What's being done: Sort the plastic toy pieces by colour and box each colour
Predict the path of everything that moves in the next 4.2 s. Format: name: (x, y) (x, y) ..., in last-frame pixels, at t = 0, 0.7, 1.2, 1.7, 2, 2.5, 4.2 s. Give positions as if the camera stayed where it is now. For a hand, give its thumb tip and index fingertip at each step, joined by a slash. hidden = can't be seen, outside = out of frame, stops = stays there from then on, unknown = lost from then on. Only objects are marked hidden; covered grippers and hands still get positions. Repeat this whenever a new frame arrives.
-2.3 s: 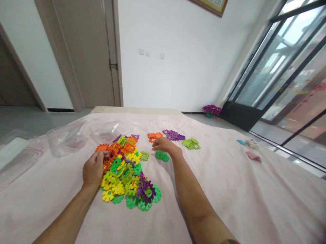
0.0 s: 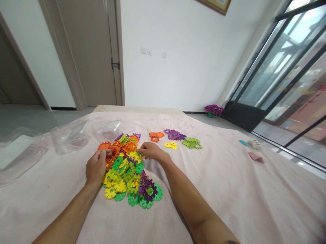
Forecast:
yellow flower disc: (135, 157) (162, 142) (171, 144) hidden hidden hidden hidden
right hand: (136, 153)/(141, 155) (165, 141)/(164, 142) (144, 153)/(145, 154) (140, 152)/(142, 155) (140, 154)/(142, 157) (142, 153)/(144, 156) (149, 148)/(148, 146)

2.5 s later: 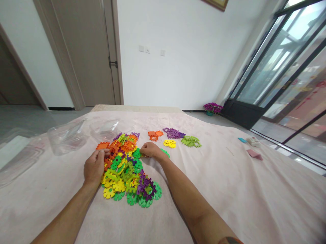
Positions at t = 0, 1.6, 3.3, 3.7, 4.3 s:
yellow flower disc: hidden (132, 154) (132, 153) (131, 154) (150, 141)
right hand: (141, 152)/(143, 155) (148, 147)/(147, 145) (137, 152)/(136, 153) (137, 152)/(136, 154) (153, 142)/(152, 142)

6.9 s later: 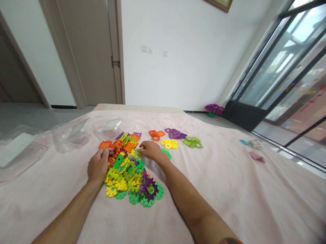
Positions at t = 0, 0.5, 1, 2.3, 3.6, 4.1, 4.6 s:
heap of mixed plastic toy pieces: (129, 171) (129, 171) (129, 171) (129, 171) (122, 165) (113, 161) (111, 163)
small lime gear piece: (138, 155) (138, 155) (144, 151) hidden hidden hidden hidden
left hand: (108, 150)/(112, 150) (108, 150)/(112, 150) (108, 150)/(112, 150) (108, 150)/(112, 150) (161, 196)/(162, 190) (135, 164)/(138, 163) (99, 147)/(103, 144)
right hand: (140, 151)/(140, 149) (144, 155)/(141, 149) (150, 149)/(147, 146) (177, 132)/(180, 133) (139, 147)/(139, 144) (139, 150)/(136, 147) (136, 148)/(135, 151)

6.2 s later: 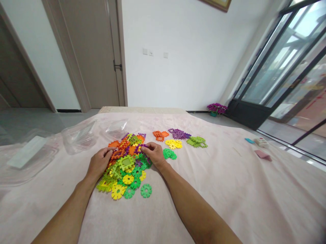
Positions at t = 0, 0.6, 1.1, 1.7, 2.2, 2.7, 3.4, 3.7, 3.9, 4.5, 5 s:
purple square frame piece: (139, 149) (155, 138) (166, 136) (179, 134) hidden hidden hidden hidden hidden hidden hidden
green flower disc: hidden (148, 163) (148, 163) (148, 163) (147, 164) (148, 165) (162, 155) hidden hidden hidden hidden
green flower disc: hidden (143, 157) (143, 157) (143, 157) (143, 157) (143, 157) (143, 157) (143, 157) (142, 157) (154, 151) (162, 151)
right hand: (142, 148)/(144, 150) (156, 136)/(156, 140) unknown

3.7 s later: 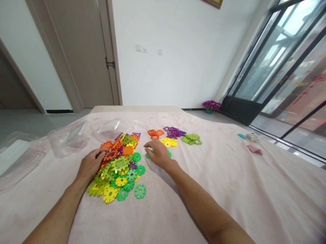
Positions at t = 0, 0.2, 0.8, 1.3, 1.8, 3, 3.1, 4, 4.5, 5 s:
green flower disc: (136, 157) (136, 157) (148, 150) (156, 150) (156, 150) hidden hidden hidden hidden hidden
green flower disc: (141, 170) (141, 170) (141, 170) (140, 169) (144, 171) (150, 155) hidden hidden hidden hidden
lime square frame piece: (120, 163) (120, 163) (120, 163) (120, 163) (120, 163) (120, 163) (120, 163) (120, 163) (120, 165) (169, 133)
right hand: (147, 149)/(145, 148) (138, 157)/(136, 149) (148, 150)/(146, 149) (139, 170)/(138, 163) (141, 172)/(141, 167) (132, 185)/(131, 178) (136, 176)/(133, 177) (134, 162)/(129, 156) (125, 171)/(124, 170) (168, 137)/(168, 137)

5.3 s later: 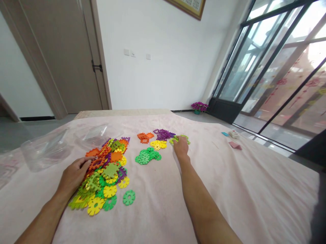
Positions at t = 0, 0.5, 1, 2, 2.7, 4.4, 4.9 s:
bunch of lime toy pieces: (182, 140) (184, 139) (191, 140) (187, 140) stops
small purple gear piece: (121, 174) (121, 174) (121, 174) (121, 174) (121, 174) (167, 134) (163, 134)

